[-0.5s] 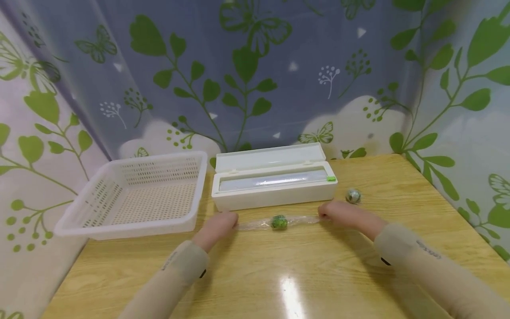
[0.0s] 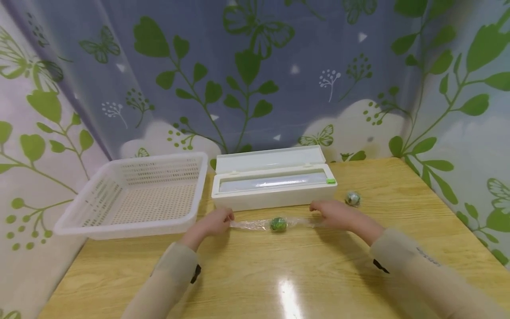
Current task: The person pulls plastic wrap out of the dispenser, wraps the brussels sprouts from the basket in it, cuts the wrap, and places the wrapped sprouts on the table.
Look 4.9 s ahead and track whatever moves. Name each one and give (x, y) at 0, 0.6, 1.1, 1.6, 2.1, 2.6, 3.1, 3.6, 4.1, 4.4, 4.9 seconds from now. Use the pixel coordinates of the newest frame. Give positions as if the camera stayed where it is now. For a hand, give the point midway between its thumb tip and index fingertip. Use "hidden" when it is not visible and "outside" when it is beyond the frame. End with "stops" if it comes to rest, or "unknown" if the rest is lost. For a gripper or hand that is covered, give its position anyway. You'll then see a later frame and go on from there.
brussels sprout in plastic wrap: (278, 225) (276, 226) (276, 221) (284, 214) (280, 230) (282, 231) (284, 229) (285, 228) stops
left hand: (233, 218) (243, 219) (259, 242) (264, 229) (269, 234) (272, 233) (275, 224) (284, 229) (282, 224) stops
right hand: (311, 211) (274, 224) (273, 220) (284, 208) (284, 221) (285, 225) (289, 226) stops

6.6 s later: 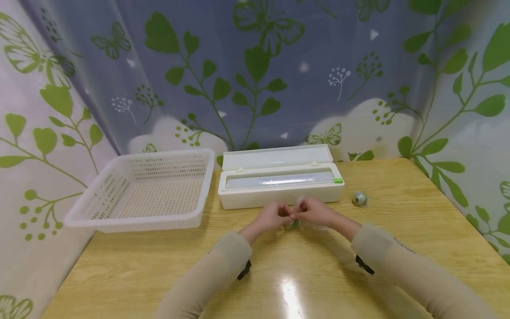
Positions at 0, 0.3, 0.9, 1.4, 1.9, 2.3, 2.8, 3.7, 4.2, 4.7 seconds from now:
left hand: (292, 215) (291, 215) (290, 219) (286, 217) (287, 218) (289, 219) (288, 215) (285, 213) (281, 215) (281, 218)
right hand: (290, 214) (291, 216) (293, 217) (289, 217) (291, 217) (293, 218) (288, 215) (288, 213) (286, 219) (285, 223)

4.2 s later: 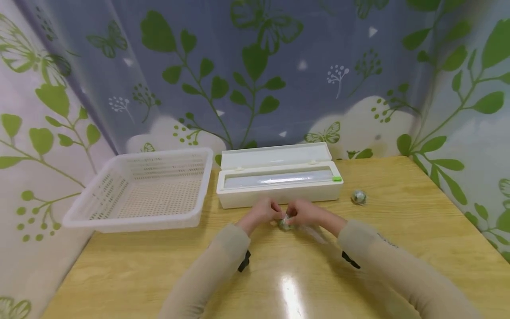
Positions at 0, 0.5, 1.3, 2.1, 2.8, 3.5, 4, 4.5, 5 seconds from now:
brussels sprout in plastic wrap: (284, 224) (283, 224) (283, 225) (288, 211) (291, 216) (288, 215) (288, 220) (285, 216) (286, 215)
left hand: (280, 213) (280, 217) (279, 213) (289, 213) (278, 230) (283, 211) (284, 217) (281, 211) (281, 209)
right hand: (285, 218) (284, 221) (280, 222) (288, 202) (289, 208) (287, 216) (290, 213) (285, 211) (287, 214)

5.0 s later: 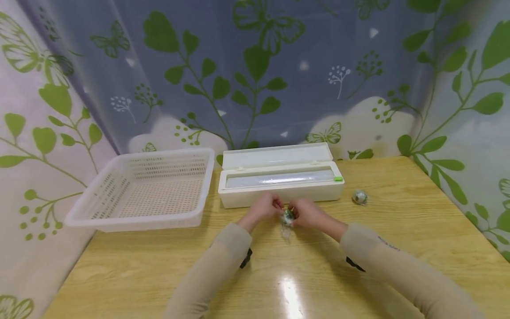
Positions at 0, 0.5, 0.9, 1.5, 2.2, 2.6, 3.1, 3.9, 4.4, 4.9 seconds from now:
brussels sprout in plastic wrap: (288, 215) (287, 221) (285, 223) (283, 217) (284, 223) (286, 226) (287, 228) (286, 225) stops
left hand: (282, 209) (280, 218) (281, 220) (280, 216) (279, 220) (281, 223) (285, 221) (281, 227) (280, 224) (279, 221)
right hand: (289, 214) (288, 216) (286, 219) (285, 217) (285, 222) (286, 225) (287, 224) (284, 216) (284, 222) (285, 222)

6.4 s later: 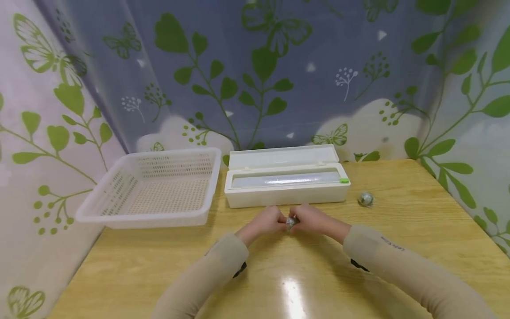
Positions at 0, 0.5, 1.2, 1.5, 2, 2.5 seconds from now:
brussels sprout in plastic wrap: (290, 222) (290, 223) (289, 225) (289, 226) (302, 219) (332, 215)
left hand: (285, 226) (284, 226) (283, 227) (284, 225) (269, 217) (262, 215)
right hand: (288, 223) (288, 222) (289, 220) (288, 221) (301, 213) (330, 210)

